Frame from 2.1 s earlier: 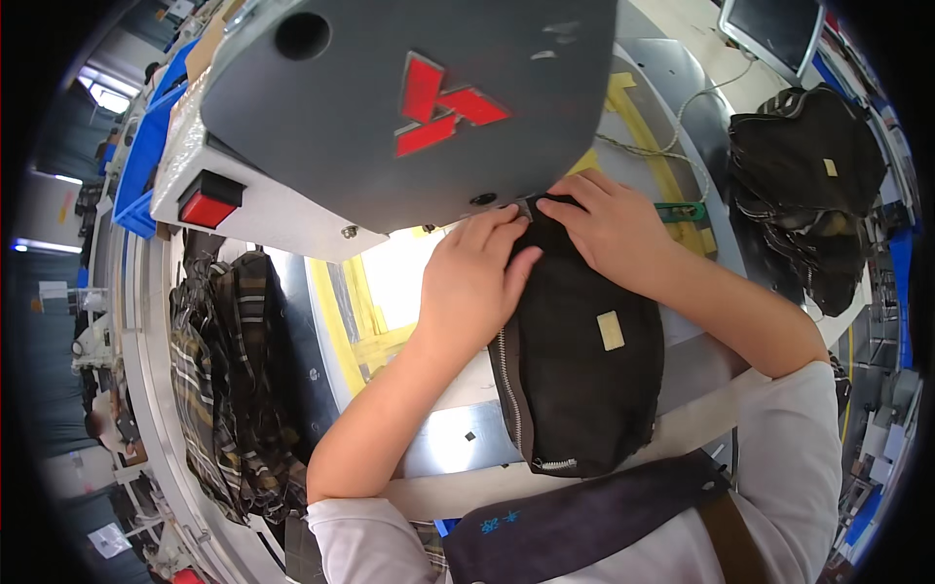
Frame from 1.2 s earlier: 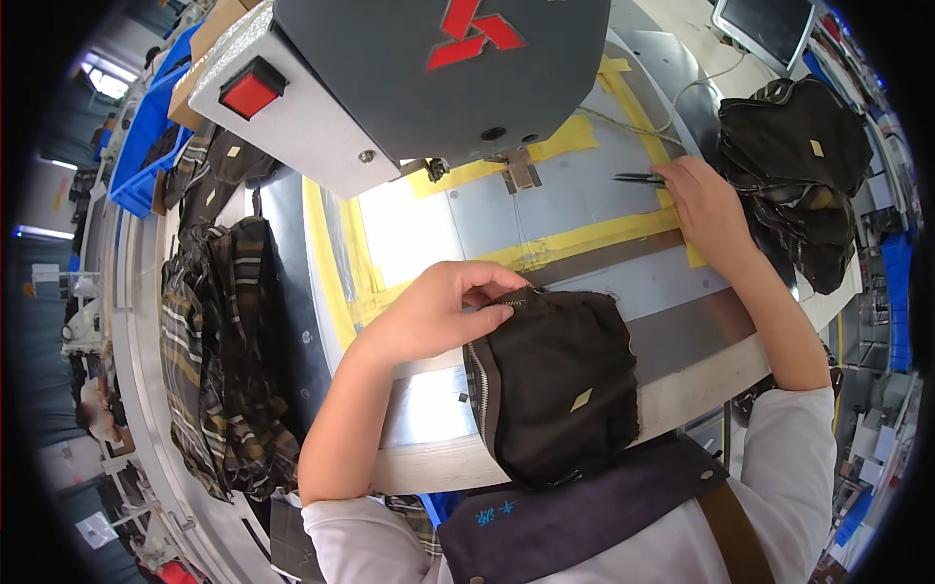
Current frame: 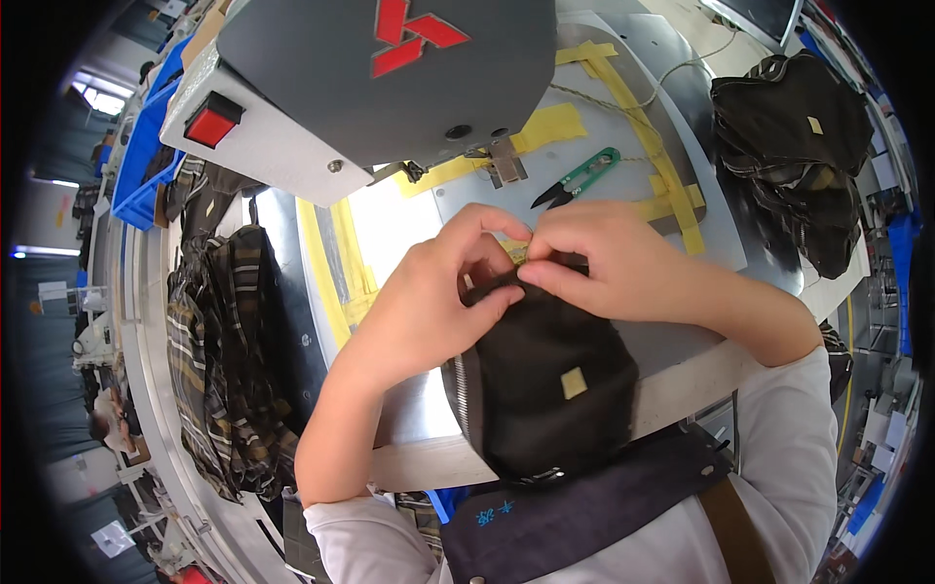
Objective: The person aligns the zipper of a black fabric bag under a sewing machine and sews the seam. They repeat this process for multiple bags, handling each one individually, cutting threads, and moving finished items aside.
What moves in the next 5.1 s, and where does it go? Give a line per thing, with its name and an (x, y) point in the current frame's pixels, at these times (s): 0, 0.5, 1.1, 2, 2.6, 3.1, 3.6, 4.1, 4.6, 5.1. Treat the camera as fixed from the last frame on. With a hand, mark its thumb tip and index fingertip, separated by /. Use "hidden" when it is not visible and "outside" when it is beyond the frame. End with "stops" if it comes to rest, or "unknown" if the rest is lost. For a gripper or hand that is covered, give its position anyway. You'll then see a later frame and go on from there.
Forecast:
black zippered fabric bag: (544, 372) (514, 358) (515, 355) (528, 355) (525, 355) (530, 358) (528, 358) stops
left hand: (508, 299)/(517, 243) (509, 278)/(506, 233) (504, 269)/(509, 228) (515, 264)/(513, 231) (510, 268)/(508, 232) (520, 276)/(519, 245) (522, 272)/(514, 237) (514, 282)/(517, 234) (508, 282)/(515, 233) (503, 271)/(505, 261)
right hand: (534, 278)/(549, 272) (532, 235)/(538, 252) (534, 249)/(533, 247) (530, 255)/(528, 245) (535, 250)/(528, 248) (542, 256)/(547, 254) (531, 230)/(545, 256) (530, 243)/(534, 261) (532, 228)/(535, 258) (553, 286)/(559, 278)

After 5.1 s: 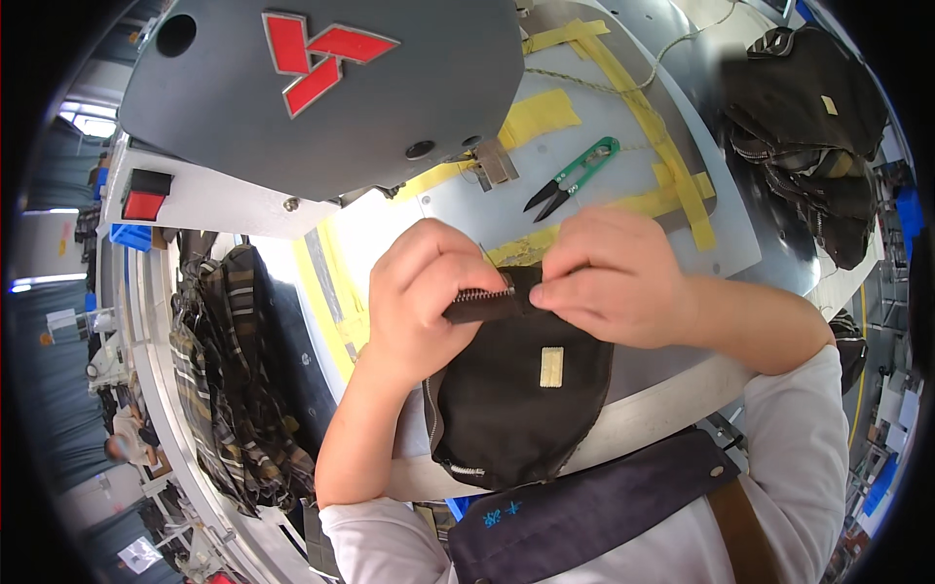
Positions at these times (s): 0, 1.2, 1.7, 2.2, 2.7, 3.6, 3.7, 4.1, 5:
black zippered fabric bag: (520, 372) (535, 373) (528, 373) (529, 374) (530, 374) (510, 377) (509, 377) (522, 379) (565, 394)
left hand: (494, 284)/(492, 278) (512, 292)/(504, 266) (505, 286)/(499, 271) (502, 294)/(496, 268) (506, 283)/(501, 272) (503, 295)/(502, 255) (503, 296)/(504, 256) (505, 276)/(496, 256) (505, 317)/(503, 299)
right hand: (548, 300)/(552, 293) (521, 263)/(529, 255) (528, 267)/(520, 261) (524, 261)/(522, 261) (530, 274)/(528, 260) (530, 261)/(544, 274) (529, 261)/(544, 274) (548, 273)/(551, 265) (603, 352)/(596, 308)

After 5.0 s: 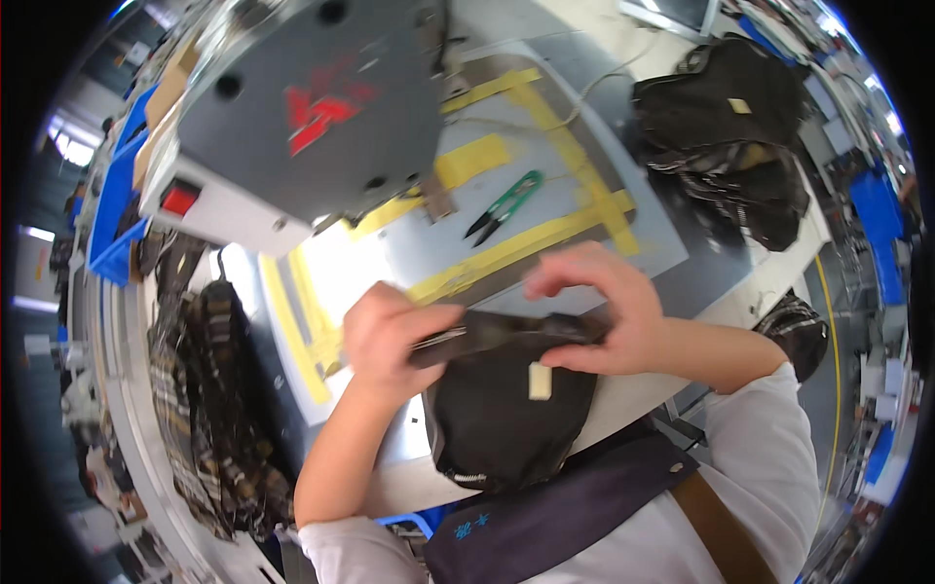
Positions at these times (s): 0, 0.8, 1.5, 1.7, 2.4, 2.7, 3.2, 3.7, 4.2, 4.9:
black zippered fabric bag: (508, 391) (753, 88) stops
black zippered fabric bag: (205, 420) (205, 420) (205, 420) (212, 418) (441, 294) (500, 332) (535, 359) (529, 362) (491, 374) (468, 386)
green thread snips: (505, 206) (505, 206) (533, 190) (597, 164) (597, 172) stops
left hand: (449, 327)/(443, 306) (475, 293)/(473, 261) (206, 378)/(187, 362) (186, 405)/(177, 398) (256, 345)/(268, 339) (367, 295)/(371, 281) (456, 283)/(458, 255) (452, 277)/(438, 258) (440, 280)/(430, 270) (429, 284)/(426, 270)
right hand: (533, 346)/(523, 310) (808, 113)/(811, 111) (563, 195)/(543, 179) (618, 176)/(602, 157) (490, 291)/(462, 238) (494, 250)/(486, 271) (481, 292)/(482, 271) (472, 264)/(470, 261) (466, 273)/(462, 251) (461, 277)/(457, 267)

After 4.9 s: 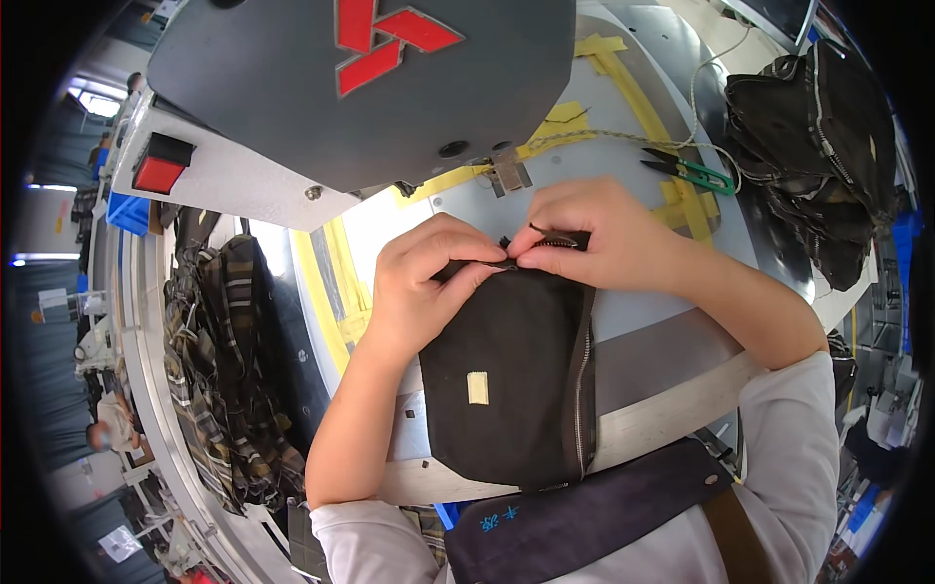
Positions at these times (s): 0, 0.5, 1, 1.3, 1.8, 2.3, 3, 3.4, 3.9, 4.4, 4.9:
black zippered fabric bag: (508, 371) (513, 374) (519, 372) (516, 370) (529, 366) stops
left hand: (490, 264)/(492, 251) (509, 270)/(508, 258) (513, 263)/(510, 262) (509, 269)/(503, 258) (504, 261)/(491, 249) (498, 269)/(495, 264) (512, 268)/(505, 254) (507, 263)/(497, 250) (501, 255)/(491, 244) (509, 275)/(507, 264) (499, 263)/(491, 254)
right hand: (532, 264)/(527, 250) (535, 270)/(534, 257) (525, 231)/(530, 231) (522, 246)/(529, 239) (535, 253)/(531, 238) (541, 259)/(540, 239) (520, 237)/(530, 245) (527, 258)/(535, 245) (535, 236)/(530, 227) (530, 249)/(531, 251) (531, 256)/(527, 251)

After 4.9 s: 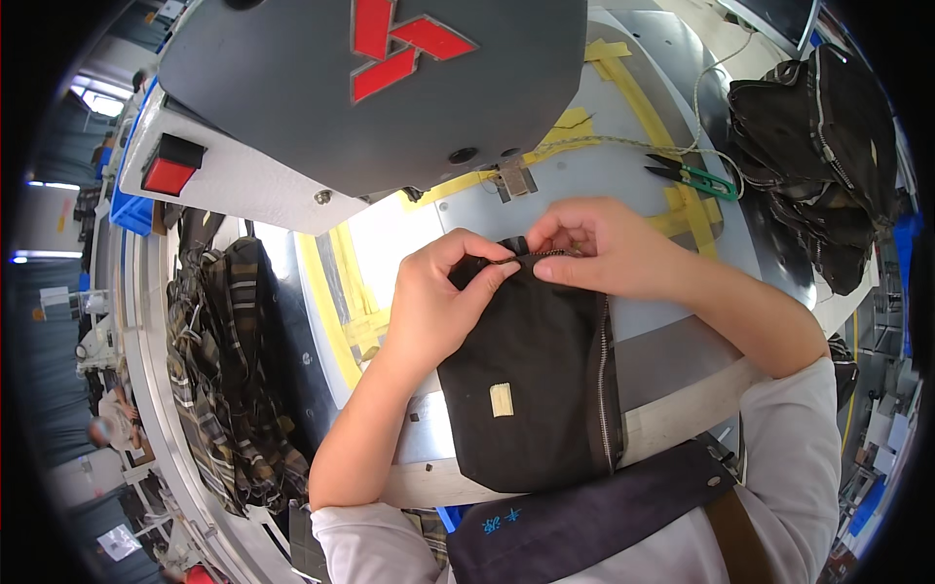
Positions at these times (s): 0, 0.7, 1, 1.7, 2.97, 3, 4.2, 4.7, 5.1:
black zippered fabric bag: (532, 371) (533, 372) (533, 372) (534, 371) (536, 369) (536, 369) (554, 316) stops
left hand: (504, 267)/(496, 259) (508, 264)/(504, 256) (514, 263)/(502, 253) (510, 264)/(504, 254) (506, 259)/(496, 250) (506, 259)/(496, 249) (498, 187)/(481, 188) (499, 185)/(481, 175) (497, 181)/(476, 170)
right hand: (536, 262)/(532, 256) (532, 255)/(536, 253) (530, 259)/(530, 254) (536, 260)/(540, 253) (533, 260)/(537, 247) (532, 261)/(537, 247) (537, 175)/(535, 166) (545, 196)/(522, 189) (544, 198)/(513, 191)

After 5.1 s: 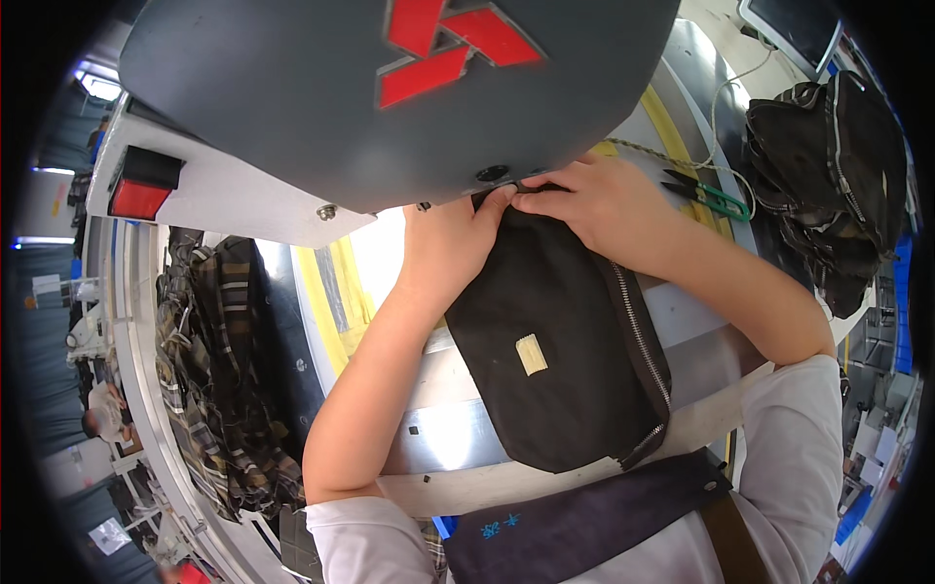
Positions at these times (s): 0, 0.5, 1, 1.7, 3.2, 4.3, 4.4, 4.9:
left hand: (507, 186)/(484, 173) (501, 232)/(486, 200) (524, 256)/(508, 206) (525, 262)/(514, 208) stops
right hand: (556, 208)/(524, 198) (552, 216)/(531, 202) (548, 210)/(526, 186) (552, 184)/(548, 170) (553, 194)/(544, 177) (558, 198)/(549, 193) (559, 197)/(549, 191) (564, 217)/(540, 191)

